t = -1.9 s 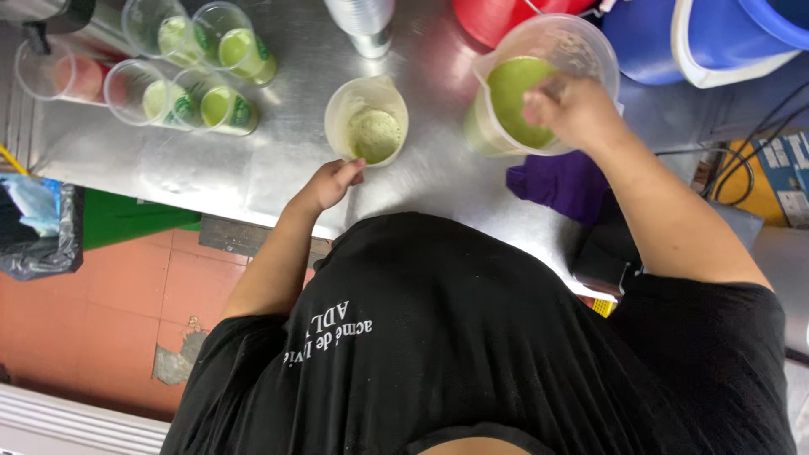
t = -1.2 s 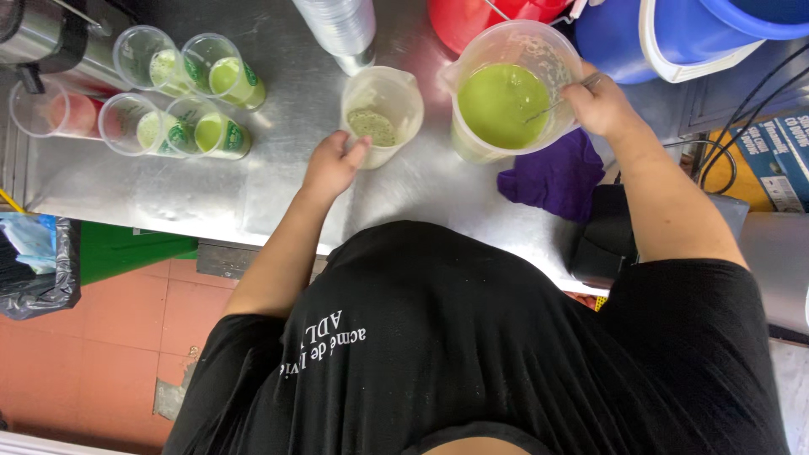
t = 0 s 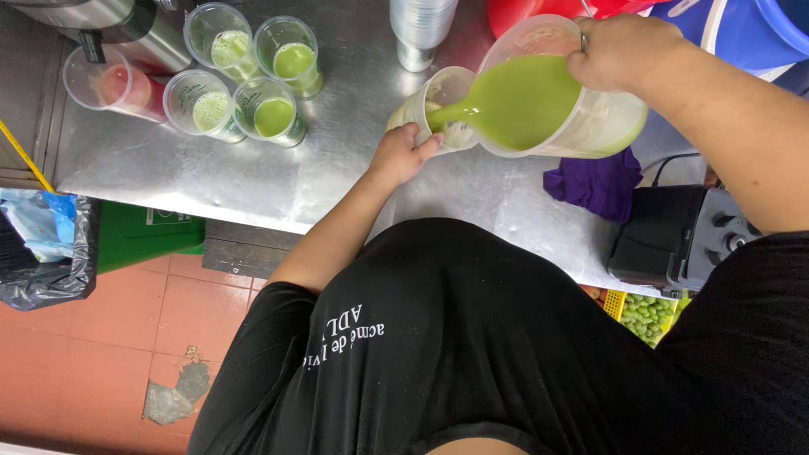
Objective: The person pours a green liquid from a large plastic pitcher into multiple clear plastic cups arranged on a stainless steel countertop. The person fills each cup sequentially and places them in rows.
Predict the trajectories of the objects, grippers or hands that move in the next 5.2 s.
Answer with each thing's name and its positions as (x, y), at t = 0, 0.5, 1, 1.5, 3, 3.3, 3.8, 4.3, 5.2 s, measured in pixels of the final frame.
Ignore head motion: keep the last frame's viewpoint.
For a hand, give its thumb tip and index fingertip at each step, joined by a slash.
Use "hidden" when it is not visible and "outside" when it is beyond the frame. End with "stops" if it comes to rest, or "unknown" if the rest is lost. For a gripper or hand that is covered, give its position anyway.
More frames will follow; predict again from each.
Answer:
large clear plastic pitcher: (556, 91) (550, 82) (537, 76) (527, 72) (586, 101) (607, 100) (642, 119) stops
small clear measuring jug: (440, 111) (433, 111) (426, 111) (417, 111) (486, 95) (503, 103) (532, 113) (542, 118) (538, 122)
long metal stirring utensil: (583, 42) (560, 27) (537, 16) (519, 11) (620, 121) (633, 108) (662, 112) stops
left hand: (441, 137)/(422, 144) (430, 137)/(415, 146) (417, 138)/(411, 142) (409, 138)/(405, 138) (480, 137)/(471, 141) (515, 162)/(510, 152) outside outside outside
right hand: (579, 58)/(577, 26) (560, 47)/(565, 19) (537, 39)/(551, 26) (517, 32)/(536, 21) (648, 110)/(643, 87) (670, 99)/(673, 73) (647, 205)/(641, 205) (528, 172)/(538, 163) (565, 153)/(547, 156)

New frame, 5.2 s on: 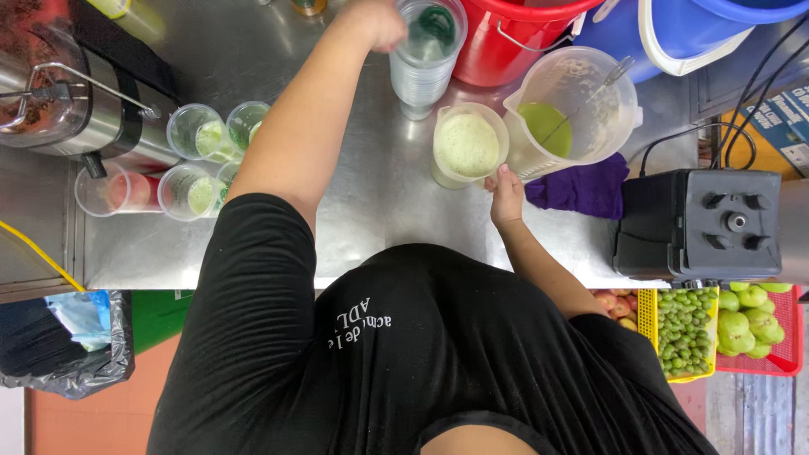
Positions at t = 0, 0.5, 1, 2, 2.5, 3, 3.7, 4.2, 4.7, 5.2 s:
small clear measuring jug: (469, 145) (472, 148) (472, 162) (431, 146) (430, 142) (432, 138) stops
clear plastic cup: (427, 33) (432, 27) (375, 38) (333, 170) stops
left hand: (396, 38)/(394, 33) (403, 27)/(393, 34) (310, 32)/(309, 22) (306, 166)/(314, 136) (299, 170)/(312, 141) (306, 166)/(316, 140) stops
right hand: (505, 167)/(491, 173) (505, 170)/(490, 174) (521, 173)/(511, 165) (477, 110)/(484, 125) (469, 106)/(488, 130) (472, 100)/(490, 126) (472, 100)/(494, 128) (474, 97)/(495, 126) stops

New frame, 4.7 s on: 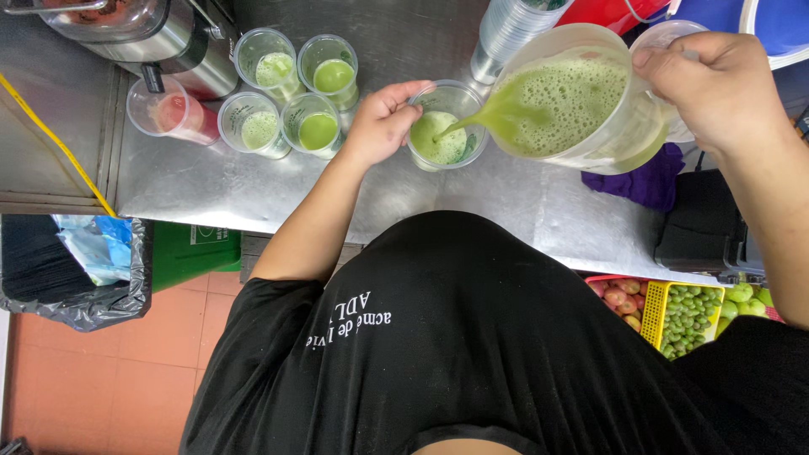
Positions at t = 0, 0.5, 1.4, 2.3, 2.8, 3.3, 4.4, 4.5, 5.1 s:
small clear measuring jug: (575, 99) (575, 100) (546, 140) (540, 175) (547, 190) (572, 181) (605, 102) (603, 103) (597, 106)
clear plastic cup: (445, 125) (446, 125) (414, 100) (385, 71) stops
clear plastic cup: hidden hidden hidden outside outside outside (468, 119) stops
left hand: (418, 109)/(433, 87) (419, 110)/(434, 88) (392, 104)/(389, 81) (485, 6)/(465, 5) outside outside (439, 101)/(455, 78) stops
right hand: (645, 63)/(661, 100) (642, 59)/(655, 97) (624, 142)/(616, 137) (598, 188)/(584, 191) (601, 211)/(590, 207) (637, 204)/(627, 207) (656, 79)/(677, 90) (653, 79)/(672, 90) (646, 84)/(665, 93)

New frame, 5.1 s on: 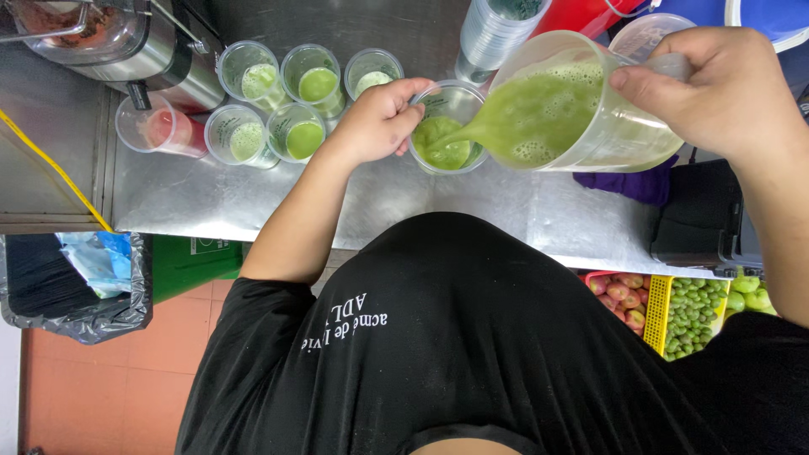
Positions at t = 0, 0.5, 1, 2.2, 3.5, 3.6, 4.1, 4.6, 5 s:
small clear measuring jug: (575, 105) (576, 103) (570, 104) (521, 124) (546, 163) stops
clear plastic cup: (449, 128) (448, 129) (446, 129) (378, 141) hidden hidden (387, 132) stops
left hand: (421, 108)/(437, 88) (422, 111)/(437, 91) (420, 111)/(435, 93) (358, 152)/(349, 132) outside outside outside outside outside
right hand: (621, 81)/(642, 90) (621, 81)/(646, 92) (625, 78)/(642, 91) (597, 117)/(588, 115) (607, 180)/(598, 184) (609, 181)/(602, 189) (608, 179)/(602, 188) (611, 179)/(603, 187) (608, 186)/(601, 192)

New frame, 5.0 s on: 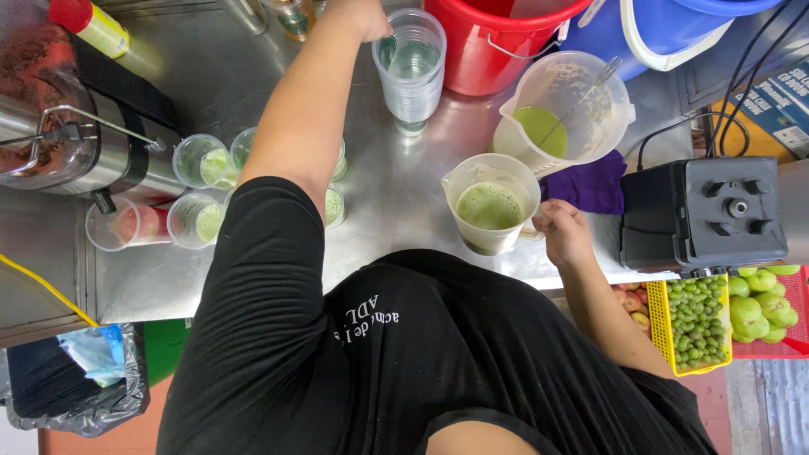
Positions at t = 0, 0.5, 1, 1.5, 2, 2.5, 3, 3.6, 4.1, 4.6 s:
small clear measuring jug: (490, 202) (488, 201) (507, 211) (502, 213) (498, 207) (511, 177) (459, 165) (451, 157) stops
clear plastic cup with green print: (410, 45) (404, 27) (351, 56) (370, 67) stops
clear plastic cup: hidden (420, 69) (420, 69) (419, 71) (422, 50) (385, 110) (366, 184) (362, 180) stops
left hand: (388, 32)/(376, 24) (377, 40)/(362, 38) (339, 67)/(323, 51) (393, 57)/(377, 53) (393, 33)/(389, 37) (357, 130)/(356, 150) (339, 203)/(340, 219) (333, 200)/(333, 217) stops
right hand: (549, 208)/(544, 215) (537, 211)/(533, 219) (553, 230)/(545, 231) (553, 230)/(550, 240) (550, 220)/(544, 229) (588, 186)/(585, 196) (505, 138)/(520, 149) (464, 133)/(489, 132) (464, 135)/(489, 125) (458, 136)/(479, 122)

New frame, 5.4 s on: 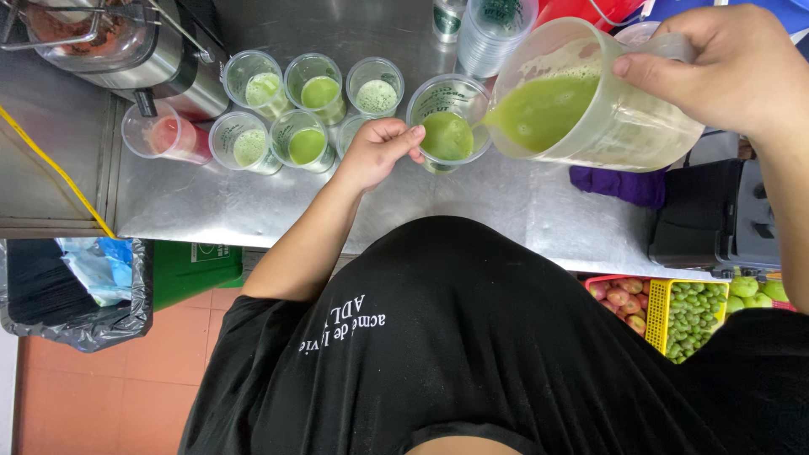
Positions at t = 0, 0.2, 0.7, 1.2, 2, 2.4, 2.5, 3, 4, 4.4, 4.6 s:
small clear measuring jug: (593, 97) (594, 95) (594, 96) (589, 92) (555, 95) (516, 105) (508, 111) (496, 102) (408, 167) (380, 157) (380, 151)
clear plastic cup: (450, 121) (450, 121) (451, 121) (450, 119) (428, 113) (275, 168) (256, 192) (270, 194) (284, 163) (295, 121) (291, 118)
left hand: (419, 130)/(416, 151) (419, 130)/(416, 151) (419, 130)/(416, 151) (418, 128)/(416, 149) (390, 125)/(390, 145) (253, 197)/(261, 208) (242, 212)/(253, 223) (264, 218)/(277, 225) (254, 173)/(245, 134) (272, 120)/(265, 73) (252, 118)/(246, 75)
right hand: (622, 72)/(646, 72) (620, 71)/(646, 68) (623, 70)/(646, 70) (630, 61)/(652, 70) (651, 68)/(651, 88) (603, 97)/(575, 99) (592, 98)/(565, 102) (573, 95)/(566, 111) (462, 155)/(463, 158) (433, 141)/(439, 148) (439, 136)/(441, 142)

